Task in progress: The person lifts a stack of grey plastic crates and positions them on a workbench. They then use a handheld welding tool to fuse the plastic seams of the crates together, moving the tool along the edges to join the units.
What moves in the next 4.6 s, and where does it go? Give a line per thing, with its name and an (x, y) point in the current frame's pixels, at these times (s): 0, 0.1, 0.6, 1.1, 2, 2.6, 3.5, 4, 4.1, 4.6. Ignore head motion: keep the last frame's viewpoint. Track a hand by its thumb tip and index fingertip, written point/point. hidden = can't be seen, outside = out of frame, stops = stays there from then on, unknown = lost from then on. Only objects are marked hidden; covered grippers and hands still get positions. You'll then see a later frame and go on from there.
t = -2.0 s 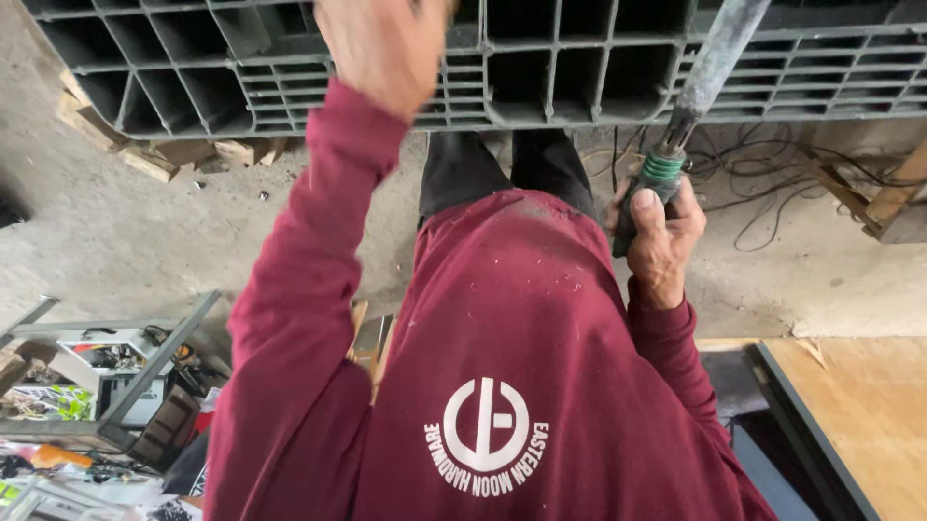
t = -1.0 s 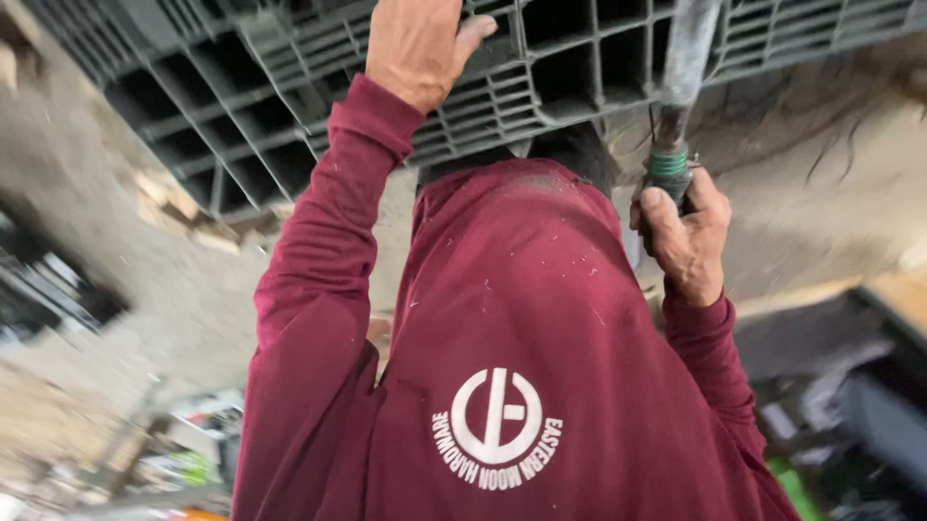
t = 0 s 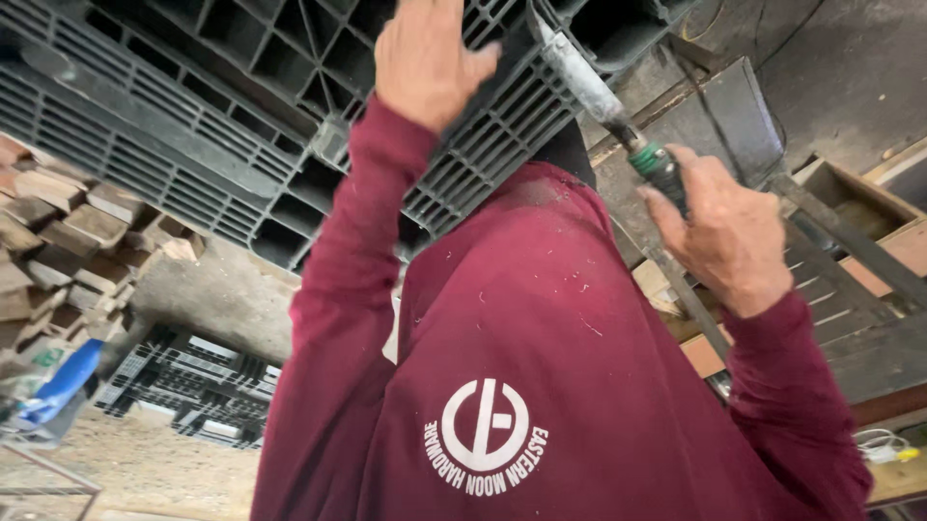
green-handled soldering iron: (620, 127) (617, 129) (605, 120) (622, 116) (568, 133) (573, 127) (575, 137) (573, 137) (586, 145) (625, 119)
left hand: (494, 37)/outside (492, 77)/(469, 11) outside/(536, 515) (456, 52)/outside (460, 42)/outside (464, 41)/outside (466, 42)/(433, 4) (470, 42)/(430, 10) (478, 32)/outside (462, 2)/outside
right hand: (643, 195)/(673, 152) (640, 196)/(676, 149) (649, 190)/(682, 131) (660, 179)/(693, 122) (594, 184)/(589, 158) (600, 174)/(588, 160) (603, 183)/(589, 172) (603, 185)/(593, 195) (610, 201)/(604, 211) (663, 179)/(691, 150)

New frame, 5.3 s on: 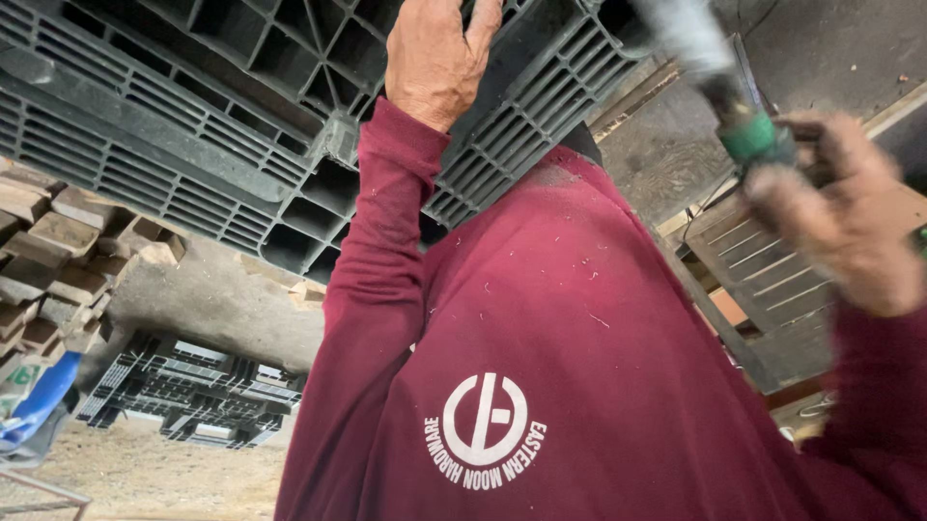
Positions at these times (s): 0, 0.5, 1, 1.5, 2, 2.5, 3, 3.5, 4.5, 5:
green-handled soldering iron: (727, 98) (637, 155) (627, 125) (622, 107) (627, 84) (625, 80) (620, 80) (626, 78) (684, 50) (690, 46)
left hand: (499, 3)/outside (509, 42)/(466, 2) (510, 37)/outside (510, 41)/outside (513, 40)/(463, 2) (507, 40)/(460, 1) (509, 39)/outside (508, 43)/(464, 7) (486, 45)/(465, 2) (493, 45)/(481, 4)
right hand: (744, 179)/(764, 135) (643, 223)/(621, 204) (671, 172)/(615, 195) (654, 162)/(622, 161) (633, 155)/(660, 110) (635, 148)/(666, 97) (630, 147)/(658, 93) (639, 139)/(662, 87) (723, 106)/(738, 44) (730, 104)/(747, 37)

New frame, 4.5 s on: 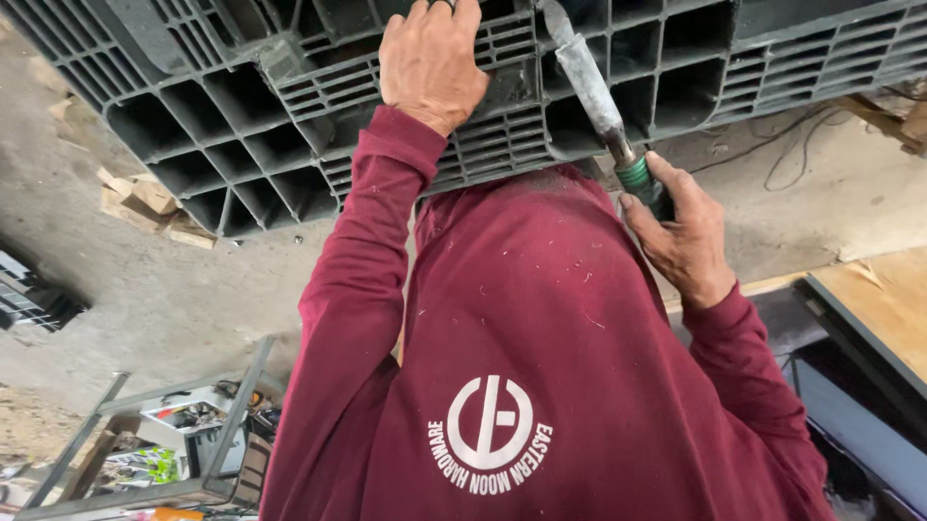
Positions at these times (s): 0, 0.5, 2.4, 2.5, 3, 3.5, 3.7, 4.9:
green-handled soldering iron: (616, 142) (621, 141) (691, 141) (678, 147) (665, 150) (670, 142) (666, 149) (662, 136)
left hand: (466, 56)/(465, 8) (472, 59)/(477, 18) (511, 84)/(486, 23) (511, 85)/(488, 22) (510, 86)/(494, 23) (507, 87)/(486, 24) (509, 90)/(487, 27) (535, 79)/(489, 27)
right hand: (626, 197)/(651, 156) (632, 197)/(659, 153) (700, 194)/(728, 155) (691, 197)/(717, 157) (679, 199)/(701, 158) (686, 194)/(706, 151) (684, 199)/(701, 157) (691, 187)/(694, 142)

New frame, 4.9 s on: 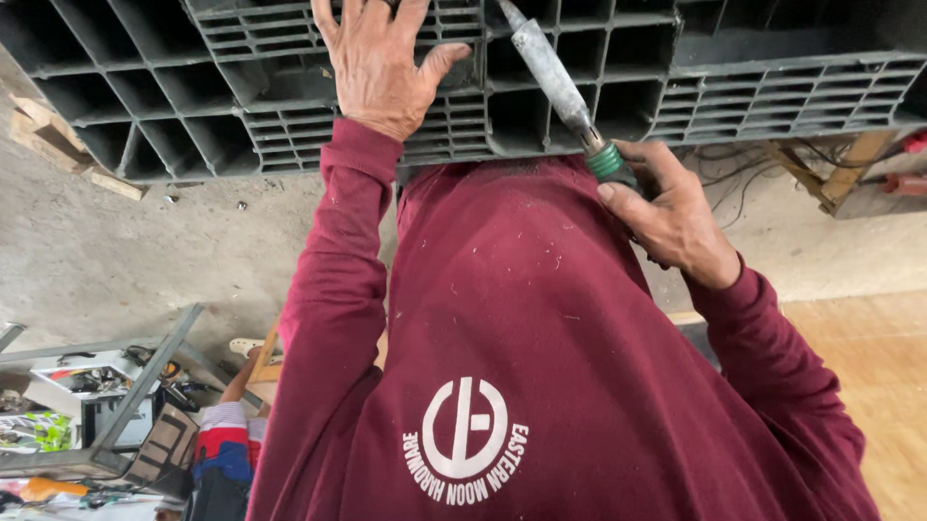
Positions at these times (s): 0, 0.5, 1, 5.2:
green-handled soldering iron: (587, 133) (592, 138) (609, 117) (599, 43)
left hand: (467, 47)/outside (464, 57)/outside (461, 57)/outside (452, 60)/outside
right hand: (606, 189)/(616, 145) (620, 191)/(626, 149) (649, 167)/(646, 135) (679, 92)/(656, 30)

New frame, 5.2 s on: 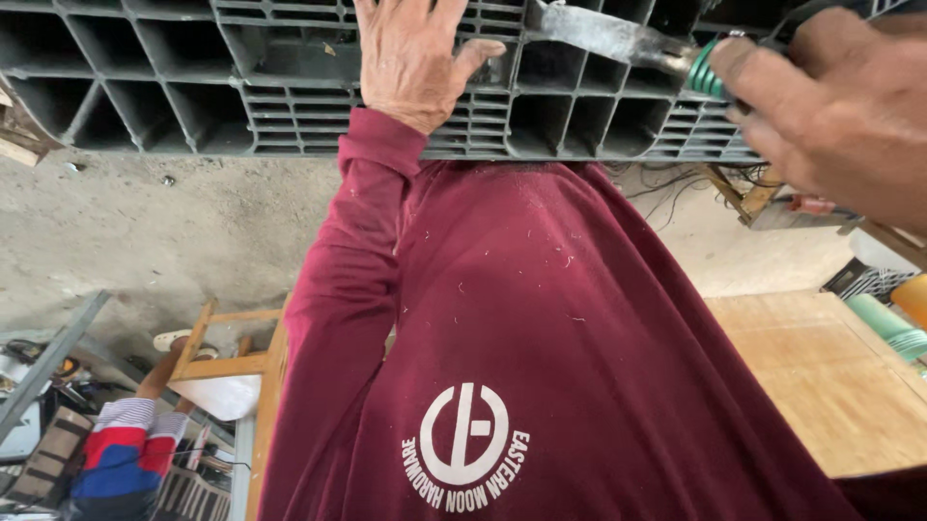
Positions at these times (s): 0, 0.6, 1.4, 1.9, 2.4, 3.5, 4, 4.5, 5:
green-handled soldering iron: (669, 56) (621, 38) (534, 165) (562, 131) (566, 109) (565, 109) (625, 124) (623, 38) (608, 9)
left hand: (495, 48)/outside (476, 36)/outside outside outside outside (384, 14)/outside (383, 13)/outside outside outside
right hand: (742, 116)/(731, 53) (676, 136)/(649, 115) (536, 221)/(549, 186) (576, 180)/(568, 150) (580, 156)/(576, 136) (595, 156)/(589, 127) (662, 191)/(671, 119) (713, 53)/(726, 17) (699, 31)/outside

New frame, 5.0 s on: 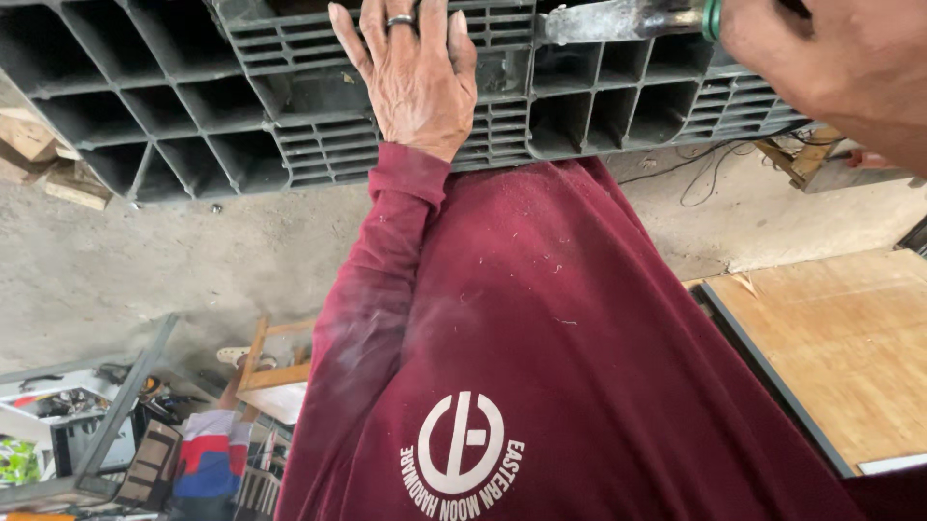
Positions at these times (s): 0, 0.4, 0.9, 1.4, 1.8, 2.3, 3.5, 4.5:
green-handled soldering iron: (669, 17) (676, 30) (629, 27) (629, 128) (629, 182) (556, 195) (518, 172) (511, 174)
left hand: (459, 20)/outside (461, 20)/outside (454, 15)/outside (452, 12)/outside (500, 44)/outside (487, 49)/outside (468, 22)/outside (462, 23)/outside
right hand: (775, 30)/outside (763, 55)/(754, 21) (772, 75)/(762, 32) unknown

